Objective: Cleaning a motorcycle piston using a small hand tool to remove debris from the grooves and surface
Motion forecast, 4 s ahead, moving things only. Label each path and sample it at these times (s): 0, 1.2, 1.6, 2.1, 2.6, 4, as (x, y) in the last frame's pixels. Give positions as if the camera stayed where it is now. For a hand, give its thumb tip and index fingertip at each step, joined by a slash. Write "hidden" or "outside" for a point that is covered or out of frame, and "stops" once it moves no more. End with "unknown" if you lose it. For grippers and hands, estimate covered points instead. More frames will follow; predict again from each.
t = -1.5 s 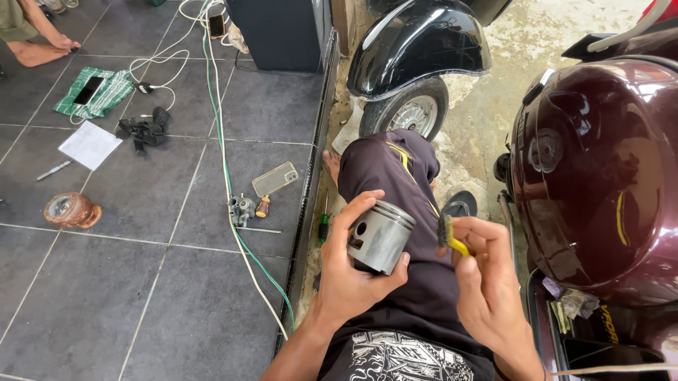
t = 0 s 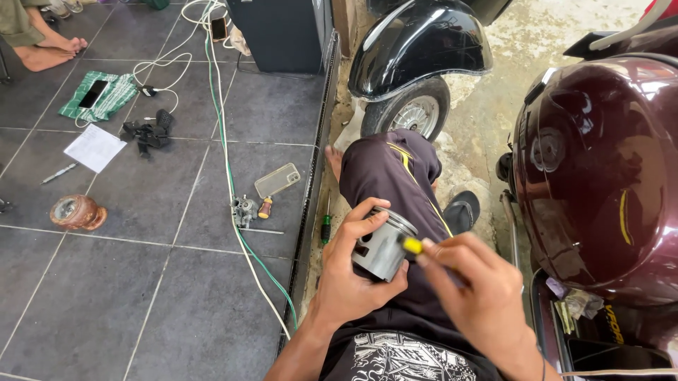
silver metal piston: (383, 244) (386, 250) (386, 251) (388, 251) (391, 248) (448, 238)
small yellow-handled brush: (417, 247) (411, 266) (420, 254) (422, 255) (426, 251) hidden
left hand: (408, 265)/(386, 218) (414, 270)/(386, 221) (415, 270)/(386, 224) (415, 270)/(387, 224) (416, 269)/(391, 223) (472, 262)/(437, 211)
right hand: (418, 263)/(431, 267) (413, 278)/(424, 274) (422, 271)/(432, 270) stops

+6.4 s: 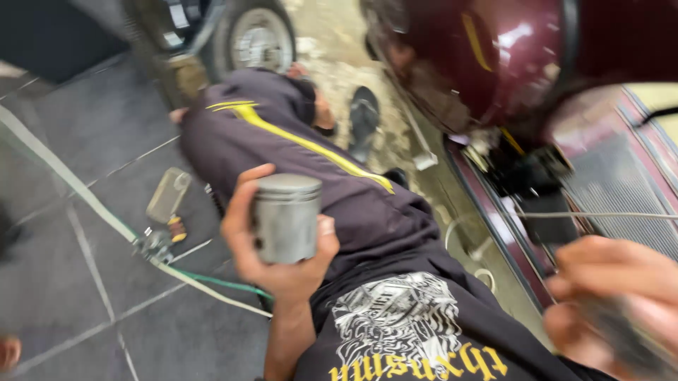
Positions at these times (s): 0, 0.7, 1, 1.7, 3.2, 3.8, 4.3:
silver metal piston: (287, 219) (229, 255) (217, 263) (221, 266) (222, 268) (217, 271) (218, 277)
small yellow-handled brush: hidden (288, 266) (282, 253) (273, 284) (269, 277) (268, 280) (268, 255)
left hand: (328, 217)/(254, 184) (273, 250)/(191, 225) (271, 270)/(184, 233) (261, 257)/(182, 246) (256, 259)/(176, 242) (250, 257)/(163, 249) (254, 269)/(165, 250)
right hand: (617, 298)/(562, 285) (305, 279)/(317, 266) (301, 264)/(326, 260) (288, 295)/(296, 278) (284, 286)/(294, 276) (281, 291)/(295, 279) (282, 270)/(301, 257)

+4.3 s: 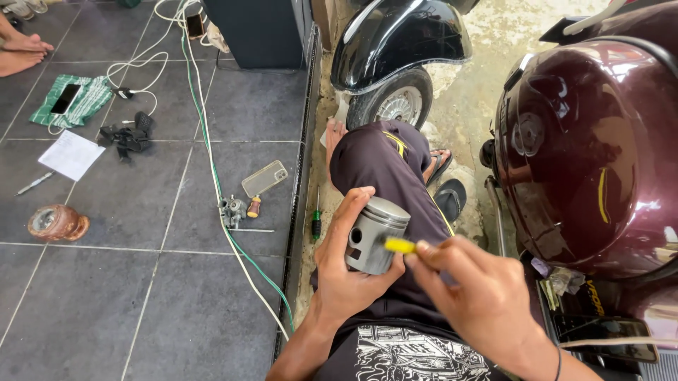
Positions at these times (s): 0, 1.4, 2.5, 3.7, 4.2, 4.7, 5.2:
silver metal piston: (377, 235) (386, 232) (392, 235) (393, 234) (388, 236) (384, 234) (385, 230)
small yellow-handled brush: (406, 247) (398, 269) (411, 258) (417, 251) (421, 243) (408, 257) (400, 264)
left hand: (400, 247)/(363, 196) (406, 241)/(376, 195) (425, 259)/(380, 195) (421, 252)/(382, 194) (411, 246)/(379, 196) (417, 259)/(372, 195) (406, 241)/(372, 192)
right hand: (409, 263)/(430, 263) (403, 282)/(423, 277) (419, 274)/(440, 277) (420, 268)/(442, 269) (425, 256)/(446, 254) (413, 274)/(438, 275) (406, 277)/(426, 273)

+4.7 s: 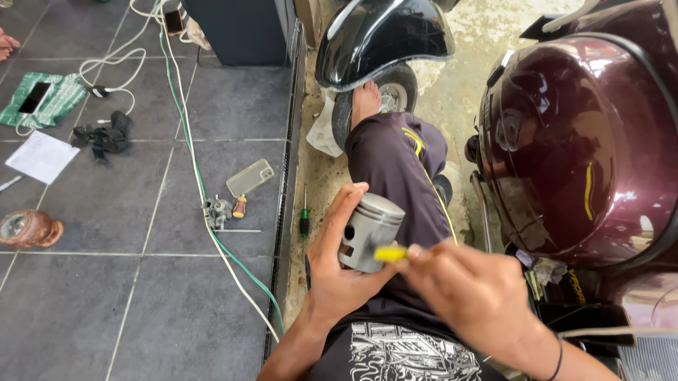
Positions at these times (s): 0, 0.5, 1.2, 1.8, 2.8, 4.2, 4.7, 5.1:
small yellow-handled brush: (396, 254) (388, 262) (404, 240) (389, 263) (410, 242) (397, 261) (390, 268) (409, 238)
left hand: (405, 256)/(357, 193) (393, 238)/(358, 190) (401, 242)/(363, 189) (394, 238)/(360, 192) (399, 244)/(364, 192) stops
right hand: (402, 272)/(427, 271) (394, 275)/(414, 269) (406, 255)/(427, 257) (393, 276)/(416, 274) (413, 258)/(432, 257) (400, 276)/(428, 278) (396, 279)/(415, 276) (412, 251)/(432, 251)

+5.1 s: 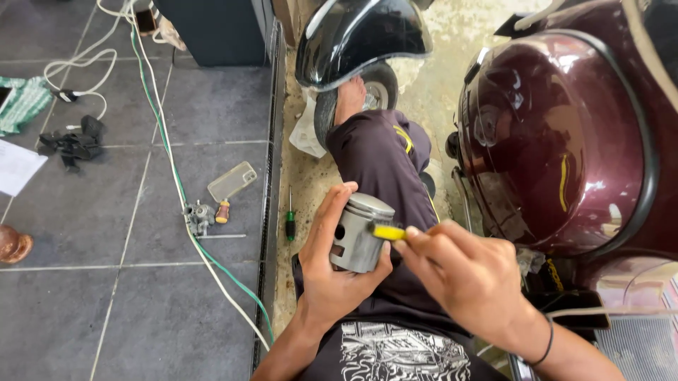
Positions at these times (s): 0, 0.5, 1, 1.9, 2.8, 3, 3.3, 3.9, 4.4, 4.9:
silver metal piston: (361, 233) (368, 233) (369, 233) (369, 221) (368, 229) (369, 229) (371, 226) (366, 223) stops
small yellow-handled brush: (395, 234) (407, 230) (407, 231) (396, 241) (384, 262) (397, 238) (386, 256) (388, 246) (382, 255) (390, 244)
left hand: (385, 241)/(346, 191) (392, 242)/(353, 190) (393, 240)/(351, 189) (406, 242)/(349, 181) (391, 238)/(350, 187) (393, 242)/(351, 188) (395, 237)/(354, 188) (395, 241)/(347, 185) (390, 234)/(346, 184) (398, 254)/(358, 190)
right hand: (399, 247)/(418, 245) (411, 242)/(429, 240) (411, 247)/(429, 240) (404, 258)/(431, 264) (391, 272)/(414, 282) (401, 254)/(421, 247) (391, 270)/(416, 272) (394, 260)/(432, 274) (390, 270)/(429, 282) (394, 260)/(418, 257)

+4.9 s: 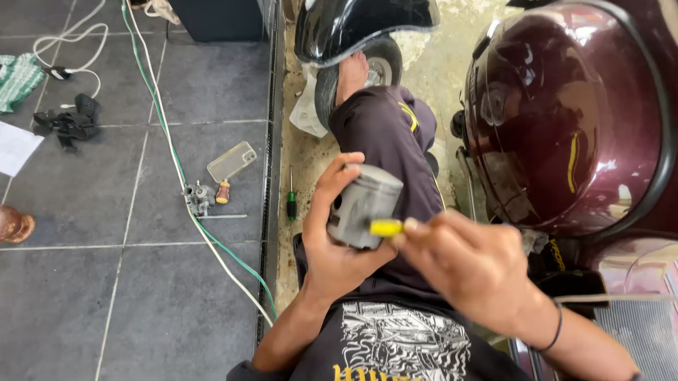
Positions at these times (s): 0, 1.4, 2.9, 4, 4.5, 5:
silver metal piston: (366, 206) (361, 197) (355, 198) (330, 198) (286, 188) (322, 204)
small yellow-handled brush: (392, 228) (385, 225) (397, 206) (375, 244) (414, 230) (379, 241)
left hand: (400, 239)/(359, 172) (349, 214)/(350, 154) (351, 216)/(345, 151) (327, 219)/(289, 142) (285, 213)/(257, 136) (305, 231)/(316, 157)
right hand: (395, 244)/(420, 241) (388, 240)/(409, 234) (400, 221)/(419, 221) (380, 254)/(397, 251) (407, 240)/(416, 228) (403, 248)/(385, 234)

